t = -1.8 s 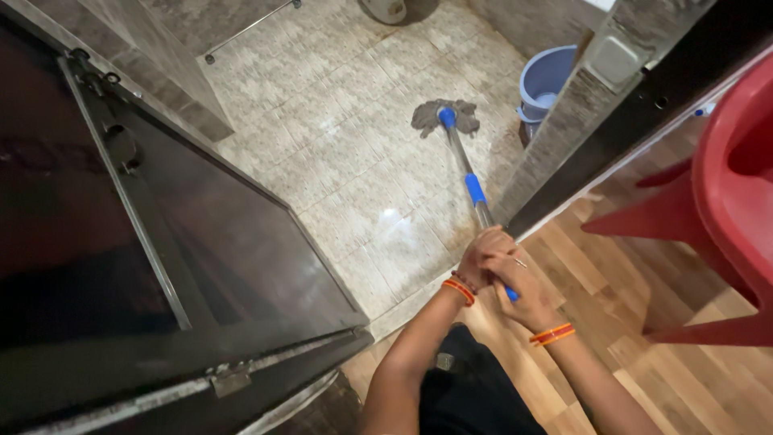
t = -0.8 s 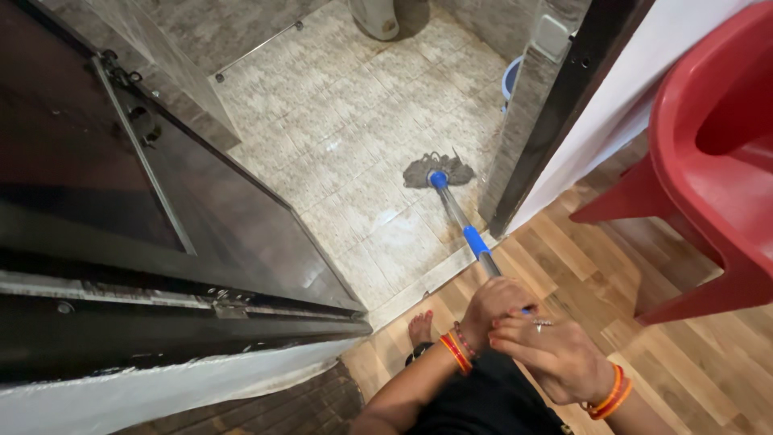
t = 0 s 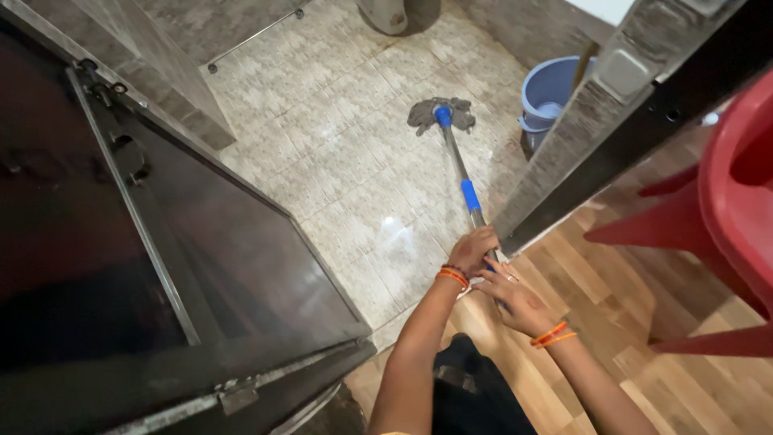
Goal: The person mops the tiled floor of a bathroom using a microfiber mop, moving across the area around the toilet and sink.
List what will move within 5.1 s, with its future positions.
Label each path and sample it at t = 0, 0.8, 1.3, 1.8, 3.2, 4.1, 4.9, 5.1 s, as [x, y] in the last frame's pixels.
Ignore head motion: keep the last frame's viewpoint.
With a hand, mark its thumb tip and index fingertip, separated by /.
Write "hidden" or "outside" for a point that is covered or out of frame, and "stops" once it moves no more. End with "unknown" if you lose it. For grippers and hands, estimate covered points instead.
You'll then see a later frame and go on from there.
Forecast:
mop with blue and steel handle and grey head: [470, 195] [503, 312] [509, 313] [456, 205] [470, 276] [464, 255] [504, 317] [461, 262]
left hand: [492, 257]/[494, 247] [540, 386]/[534, 373] [559, 384]/[547, 373] [486, 271]/[483, 261] [524, 328]/[514, 331] [505, 334]/[507, 326] [567, 381]/[561, 380] [523, 326]/[513, 322]
right hand: [501, 301]/[475, 288] outside outside [493, 318]/[477, 313] outside/[490, 428] [511, 386]/[496, 386] outside [511, 397]/[489, 394]

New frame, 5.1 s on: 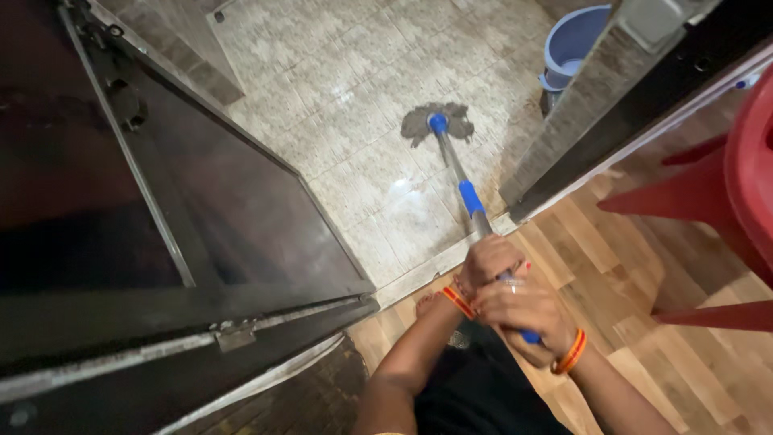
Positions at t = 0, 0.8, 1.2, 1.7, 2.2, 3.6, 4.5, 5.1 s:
mop with blue and steel handle and grey head: [470, 198] [464, 194] [503, 308] [474, 237] [428, 143] [428, 196] [437, 240] [474, 288]
left hand: [528, 265]/[518, 261] [494, 278]/[500, 263] [558, 360]/[557, 361] [533, 303]/[523, 303] [459, 210]/[461, 205] [483, 251]/[475, 253] [487, 312]/[486, 299] [541, 337]/[539, 336]
right hand: [510, 322]/[489, 317] [494, 313]/[483, 302] outside [526, 382]/[500, 376] [450, 245]/[450, 207] [481, 302]/[448, 296] [483, 364]/[477, 355] outside/[537, 431]

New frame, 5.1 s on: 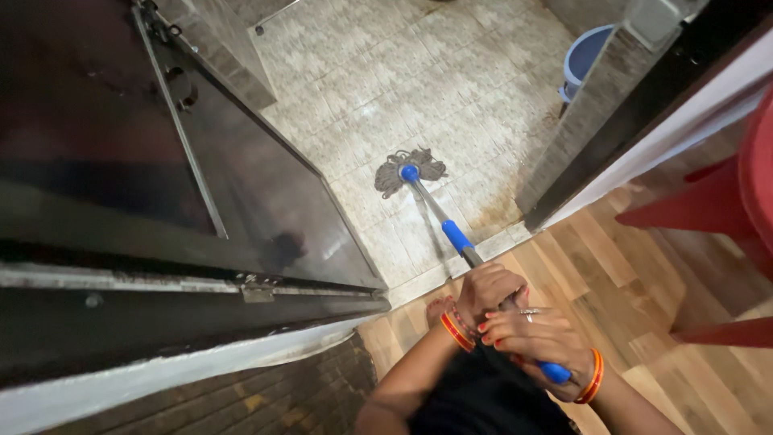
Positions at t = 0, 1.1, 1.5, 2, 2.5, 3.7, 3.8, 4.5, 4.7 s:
mop with blue and steel handle and grey head: [457, 237] [422, 183] [495, 248] [550, 218] [507, 125] [558, 220] [550, 205] [512, 164] [517, 187]
left hand: [520, 291]/[518, 289] [471, 241]/[463, 231] [572, 321]/[559, 304] [613, 303]/[587, 294] [529, 189]/[526, 183] [597, 281]/[585, 282] [588, 267]/[576, 269] [514, 233]/[526, 224] [522, 257]/[530, 250]
right hand: [515, 358]/[500, 349] [460, 281]/[448, 275] [562, 373]/[552, 365] [575, 344]/[561, 328] [505, 204]/[501, 192] [576, 336]/[555, 314] [565, 317]/[545, 298] [506, 270]/[497, 258] [510, 299]/[498, 284]

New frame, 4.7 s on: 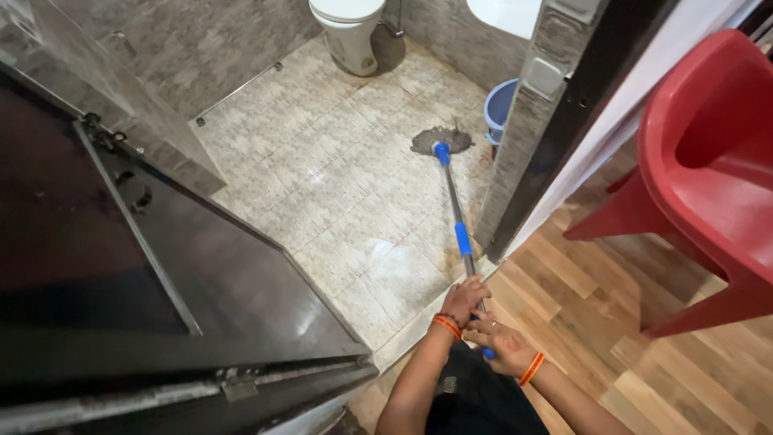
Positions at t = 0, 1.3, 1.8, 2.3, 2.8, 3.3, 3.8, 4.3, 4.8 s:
mop with blue and steel handle and grey head: [464, 239] [426, 195] [425, 209] [453, 244] [427, 195] [426, 187] [399, 192] [411, 154] [423, 134]
left hand: [483, 304]/[488, 296] [457, 259]/[450, 257] [447, 275]/[449, 272] [502, 300]/[500, 299] [456, 250]/[453, 248] [451, 252]/[453, 243] [440, 258]/[433, 252] [445, 209]/[438, 210] [449, 194]/[450, 188]
right hand: [481, 351]/[466, 337] [441, 289]/[427, 281] [441, 312]/[428, 303] [488, 355]/[462, 352] [440, 284]/[421, 277] [441, 279]/[438, 247] [403, 275]/[378, 253] [417, 227]/[401, 220] [440, 205]/[418, 186]

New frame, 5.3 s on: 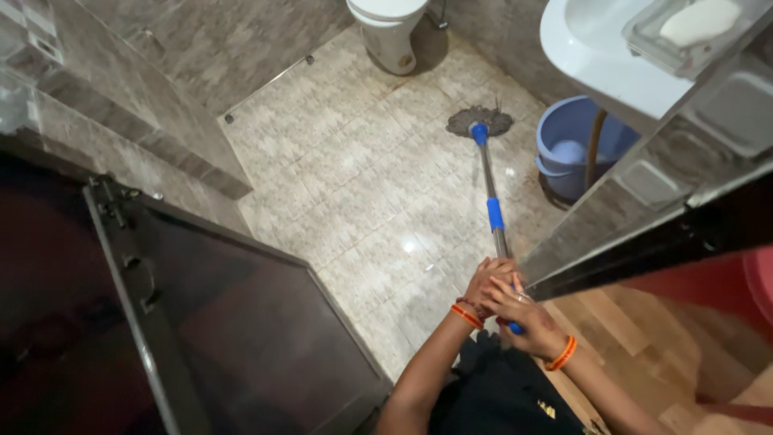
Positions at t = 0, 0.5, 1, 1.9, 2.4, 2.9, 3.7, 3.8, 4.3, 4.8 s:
mop with blue and steel handle and grey head: [495, 214] [481, 262] [478, 181] [473, 261] [473, 225] [493, 177] [471, 266] [468, 262] [466, 191] [476, 169]
left hand: [520, 292]/[522, 281] [517, 330]/[519, 321] [500, 244]/[503, 236] [495, 328]/[495, 325] [507, 285]/[505, 277] [513, 246]/[517, 233] [499, 327]/[501, 320] [500, 330]/[499, 323] [504, 247]/[493, 250] [501, 233]/[499, 227]
right hand: [503, 324]/[482, 300] [486, 383]/[458, 371] [479, 268]/[463, 245] [479, 392]/[433, 377] [478, 340]/[452, 327] [499, 265]/[490, 234] [476, 405]/[435, 389] [471, 402]/[432, 389] [467, 288]/[453, 280] [484, 257]/[471, 235]

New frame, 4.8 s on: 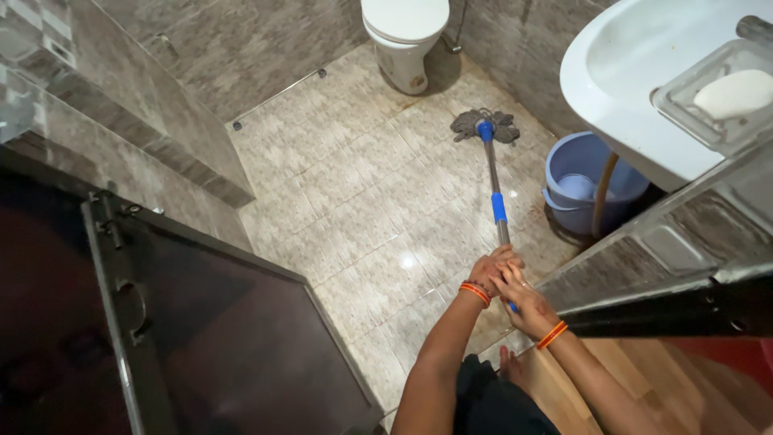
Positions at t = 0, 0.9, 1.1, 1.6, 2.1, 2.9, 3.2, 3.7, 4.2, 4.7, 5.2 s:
mop with blue and steel handle and grey head: [499, 208] [476, 326] [484, 290] [480, 217] [490, 266] [482, 209] [472, 175] [466, 207] [488, 265] [476, 189] [468, 221]
left hand: [520, 275]/[519, 269] [515, 404]/[517, 394] [523, 365]/[524, 355] [507, 284]/[507, 274] [541, 351]/[535, 336] [514, 270]/[507, 272] [489, 222]/[484, 216] [492, 253]/[485, 253] [525, 319]/[503, 320] [482, 242]/[472, 240] [471, 280]/[476, 271]
right hand: [504, 301]/[492, 278] outside [511, 431]/[484, 416] [506, 311]/[488, 283] [533, 393]/[512, 358] [496, 313]/[476, 300] [469, 261]/[454, 250] [464, 313]/[446, 294] [480, 399]/[458, 371] [434, 270]/[427, 252] [429, 318]/[428, 303]

